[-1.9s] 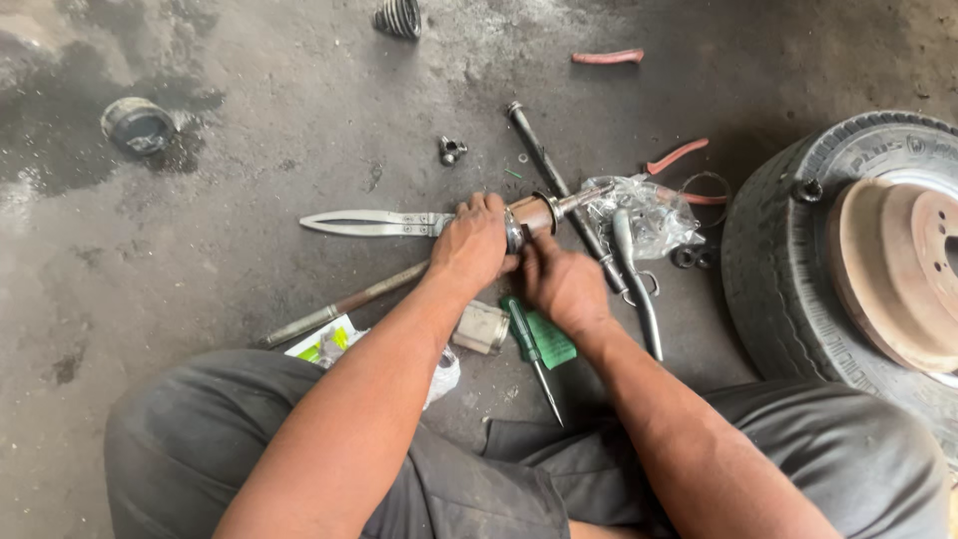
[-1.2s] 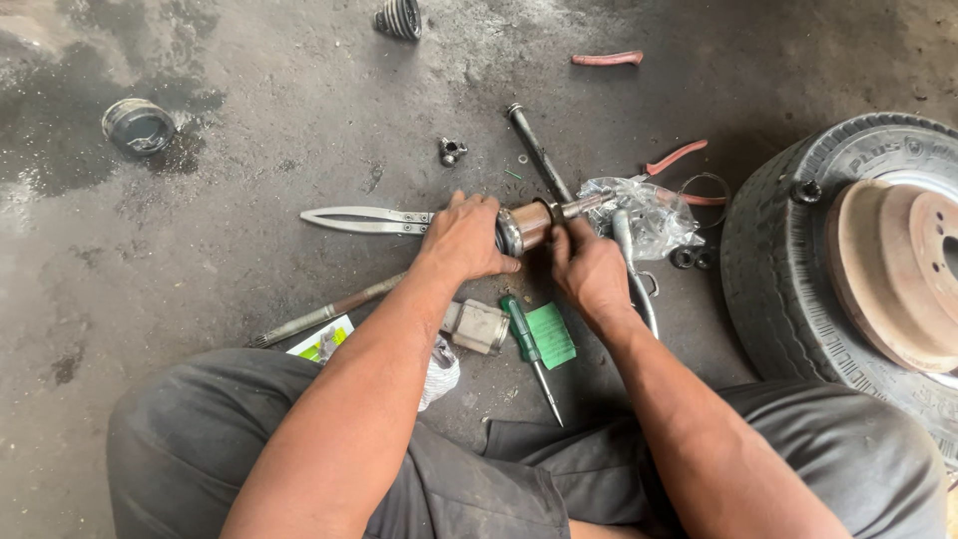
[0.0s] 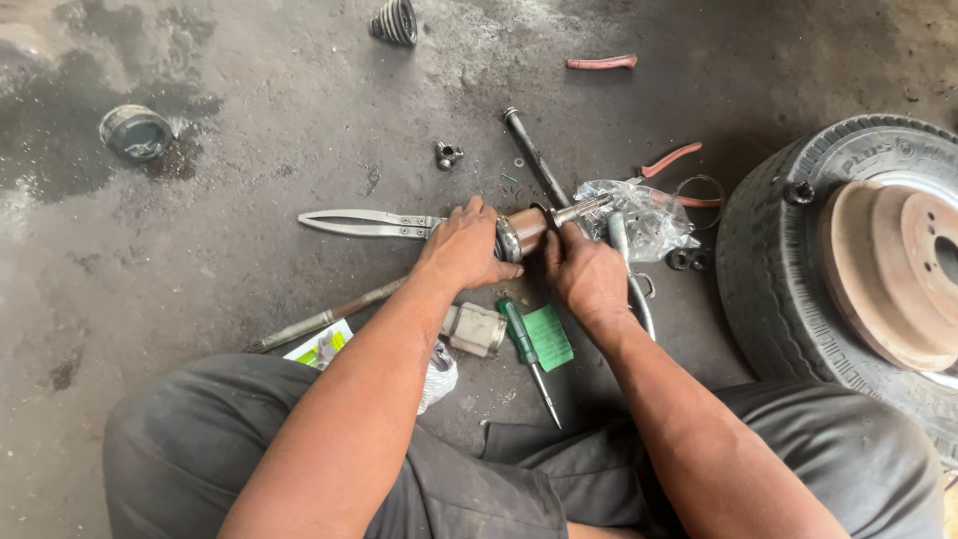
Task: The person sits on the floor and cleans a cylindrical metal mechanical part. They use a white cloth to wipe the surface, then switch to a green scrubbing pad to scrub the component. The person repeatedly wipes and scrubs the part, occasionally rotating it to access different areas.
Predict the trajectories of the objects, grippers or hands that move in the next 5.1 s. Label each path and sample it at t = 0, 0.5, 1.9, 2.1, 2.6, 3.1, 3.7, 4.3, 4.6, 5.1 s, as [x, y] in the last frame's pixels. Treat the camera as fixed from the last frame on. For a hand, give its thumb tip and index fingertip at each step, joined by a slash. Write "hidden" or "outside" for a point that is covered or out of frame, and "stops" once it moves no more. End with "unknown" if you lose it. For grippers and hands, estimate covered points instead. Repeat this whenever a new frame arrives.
right hand: [550, 233]/[561, 240] [539, 250]/[545, 240] [588, 302]/[588, 301] [586, 229]/[589, 215] [555, 229]/[549, 215] [579, 252]/[569, 235] [568, 229]/[565, 216] [566, 244]/[569, 228] [567, 249]/[563, 228] [562, 244]/[556, 220]

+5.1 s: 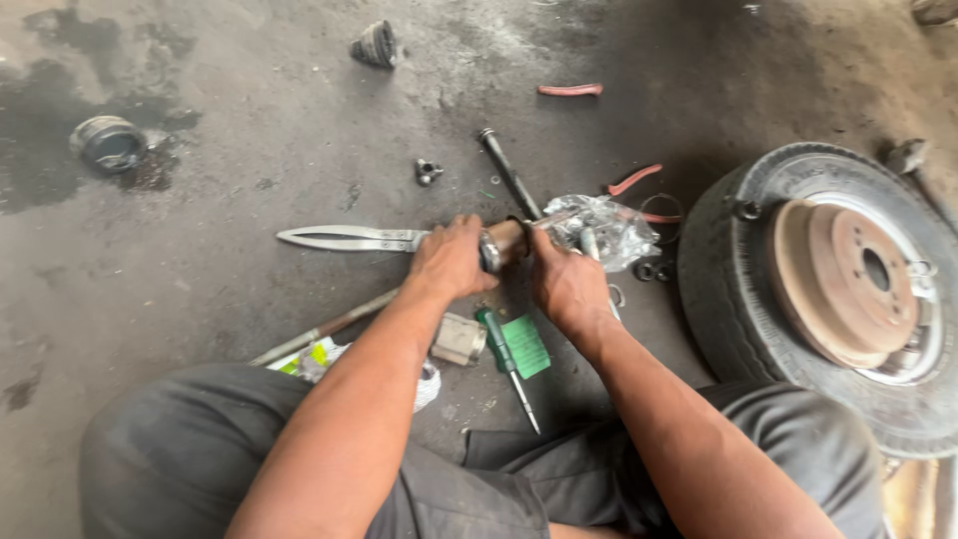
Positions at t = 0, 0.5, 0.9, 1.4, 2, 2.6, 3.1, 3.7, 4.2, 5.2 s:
metal drive axle with rusty cylindrical joint: [500, 244] [498, 237] [503, 234] [499, 236] [493, 244] [493, 245] [501, 246] [473, 259] [553, 299] [545, 228]
white cloth: [427, 386] [427, 386] [427, 386] [427, 386] [427, 386] [427, 386] [442, 352] [504, 231] [651, 204] [571, 176]
small grey sandpaper strip: hidden hidden hidden [546, 233] [517, 239] [542, 245] [568, 250] stops
left hand: [491, 286]/[472, 229] [497, 282]/[467, 221] [500, 282]/[472, 226] [497, 270]/[463, 228] [500, 286]/[473, 236] [495, 283]/[472, 222] [485, 296]/[468, 233] [494, 283]/[482, 239] [500, 321]/[541, 253] [537, 288]/[518, 214]
right hand: [539, 253]/[534, 230] [545, 267]/[549, 254] [535, 268]/[538, 254] [542, 249]/[547, 232] [520, 259]/[528, 240] [508, 264]/[514, 248] [437, 373]/[434, 339] [508, 302]/[522, 244] [662, 156]/[675, 157] [613, 225]/[559, 197]

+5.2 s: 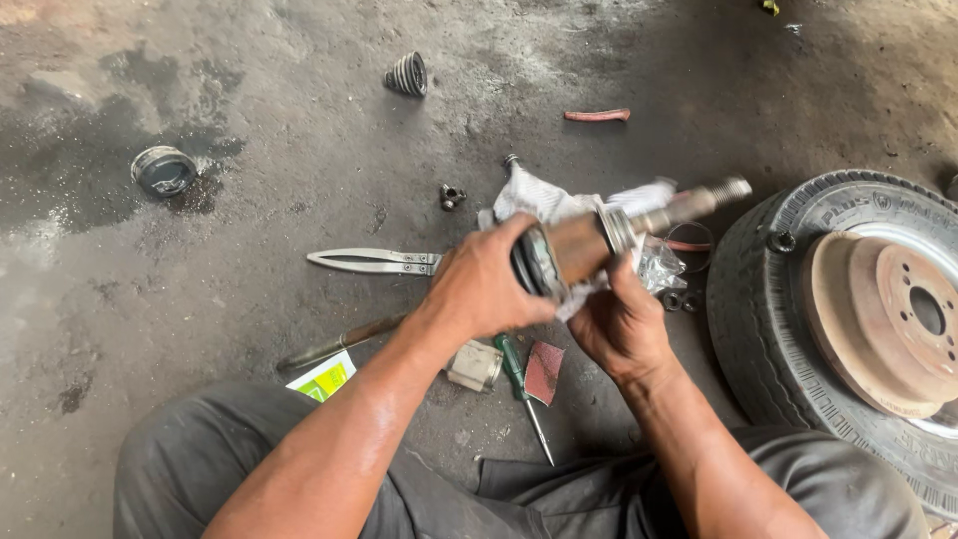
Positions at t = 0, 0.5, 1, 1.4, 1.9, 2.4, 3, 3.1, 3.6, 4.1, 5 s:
metal drive axle with rusty cylindrical joint: [560, 255] [519, 269] [561, 277] [526, 222] [532, 253] [540, 269] [553, 226] [523, 243] [538, 193] [585, 238] [562, 206]
white cloth: [576, 207] [560, 250] [593, 213] [545, 278] [596, 229] [606, 237] [703, 237] [582, 215] [613, 279] [662, 250] [628, 271]
left hand: [550, 313]/[534, 240] [495, 270]/[525, 219] [522, 288]/[548, 248] [500, 267]/[486, 200] [521, 287]/[522, 208] [523, 283]/[522, 233] [526, 274]/[509, 190] [526, 251]/[513, 195] [526, 244]/[493, 164] [564, 295]/[545, 209] [562, 257]/[538, 180]
right hand: [623, 254]/[573, 224] [574, 274]/[578, 240] [588, 278]/[594, 248] [561, 317]/[570, 298] [576, 256]/[577, 213] [569, 279]/[568, 224] [684, 221]/[676, 224] [593, 260]/[579, 230] [633, 272]/[618, 260] [632, 250]/[585, 234] [629, 266]/[624, 223]

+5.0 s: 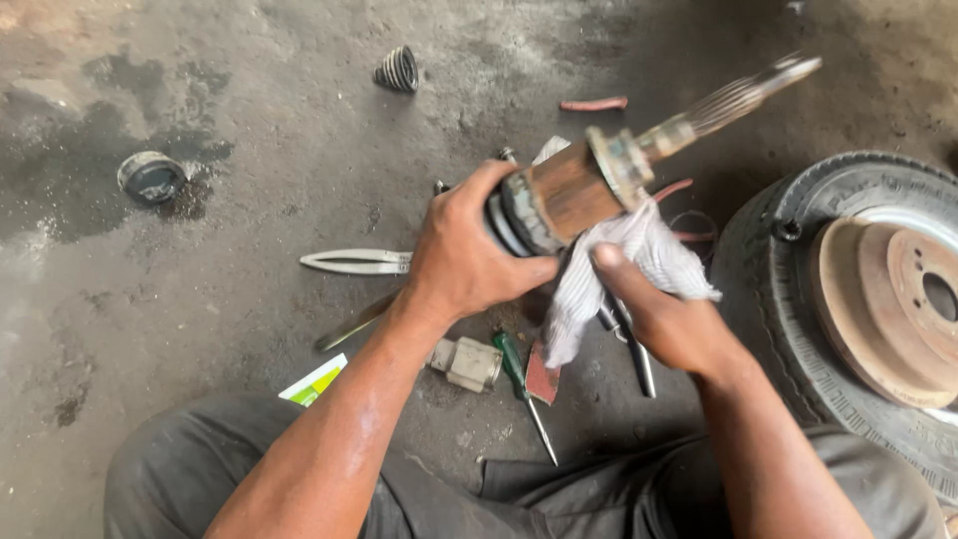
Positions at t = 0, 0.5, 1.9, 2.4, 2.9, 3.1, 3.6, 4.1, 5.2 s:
metal drive axle with rusty cylindrical joint: [551, 201] [483, 130] [499, 282] [498, 290] [500, 294] [500, 286] [498, 284] [497, 295] [510, 284]
white cloth: [621, 266] [593, 273] stops
green scrubbing pad with red-brown abrasive side: [542, 374] [547, 365] hidden [514, 272] [515, 276] [514, 278] [512, 285] [510, 291] [548, 324]
left hand: [553, 254]/[525, 175] [537, 203]/[489, 124] [498, 320]/[491, 268] [482, 323]/[489, 266] [497, 323]/[488, 269] [498, 322]/[488, 267] [492, 317]/[488, 266] [490, 325]/[487, 268] [498, 322]/[487, 261]
right hand: [622, 261]/[617, 216] [557, 360]/[548, 332] [473, 278]/[521, 271] [459, 321]/[511, 254] [459, 349]/[516, 269] [460, 283]/[518, 265] [464, 284]/[520, 259] [463, 351]/[521, 276] [570, 304]/[563, 302]

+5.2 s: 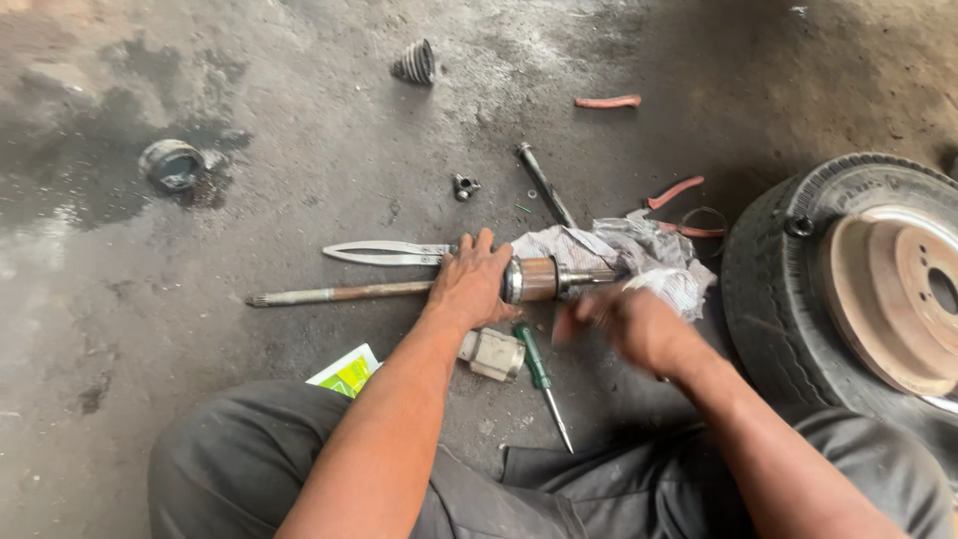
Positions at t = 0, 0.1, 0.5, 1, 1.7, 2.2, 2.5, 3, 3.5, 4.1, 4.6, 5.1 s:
metal drive axle with rusty cylindrical joint: [527, 280] [527, 280] [517, 283] [513, 280] [513, 279] [515, 281] [514, 282] stops
green scrubbing pad with red-brown abrasive side: [570, 319] [589, 247] [530, 268] [525, 274] [524, 268] [523, 265] [523, 265] [524, 278] [525, 290] [526, 281] [526, 273] [531, 289]
right hand: [588, 300]/[579, 298] [599, 257]/[590, 245] [527, 306]/[529, 240] [537, 336]/[535, 254] [512, 316]/[526, 252] [529, 315]/[530, 246] [534, 315]/[531, 244] [493, 318]/[522, 249] [547, 339]/[535, 269] [532, 306]/[522, 256] [527, 327]/[532, 253] [559, 359]/[536, 269]

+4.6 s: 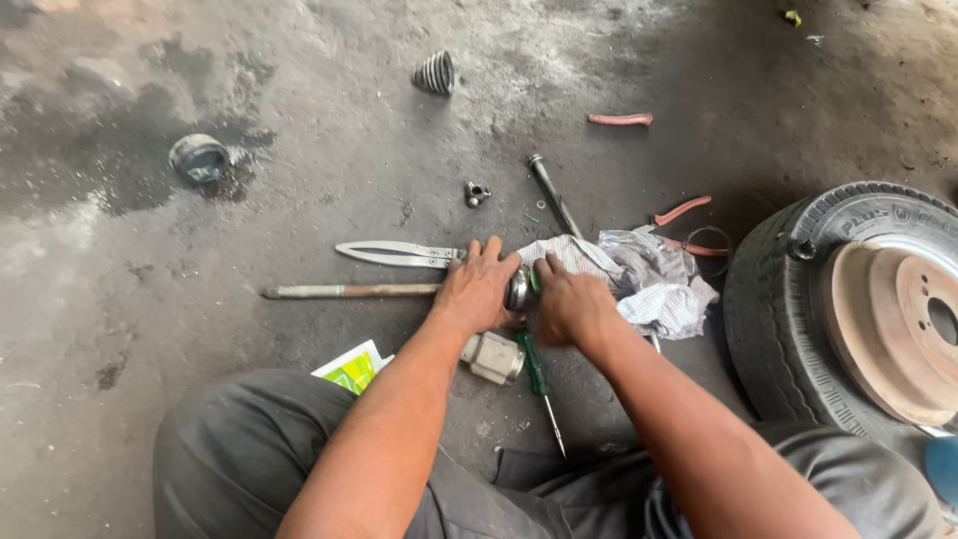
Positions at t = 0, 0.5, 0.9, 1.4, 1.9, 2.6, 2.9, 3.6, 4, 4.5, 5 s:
metal drive axle with rusty cylindrical joint: [521, 289] [524, 295] [533, 288] [533, 277] [528, 283] [520, 275] [526, 280] [524, 274] [525, 275] [523, 275] [526, 266]
green scrubbing pad with red-brown abrasive side: [537, 280] [542, 295] [553, 321] [599, 253] [538, 266] [544, 273] [547, 276] [544, 262] [549, 266] [548, 261] [534, 252]
left hand: [516, 323]/[513, 266] [519, 322]/[520, 264] [517, 320]/[514, 265] [531, 325]/[507, 249] [520, 313]/[521, 257] [513, 297]/[518, 252] [527, 306]/[520, 259] [522, 308]/[517, 249] [518, 304]/[516, 255] [516, 301]/[513, 253] [510, 285]/[522, 243]
right hand: [536, 332]/[543, 260] [566, 364]/[547, 276] [577, 333]/[581, 330] [608, 275]/[593, 245] [537, 319]/[547, 244] [525, 297]/[539, 248] [532, 347]/[550, 272] [534, 337]/[542, 263] [526, 340]/[542, 264] [525, 330]/[542, 261] [521, 283]/[547, 232]

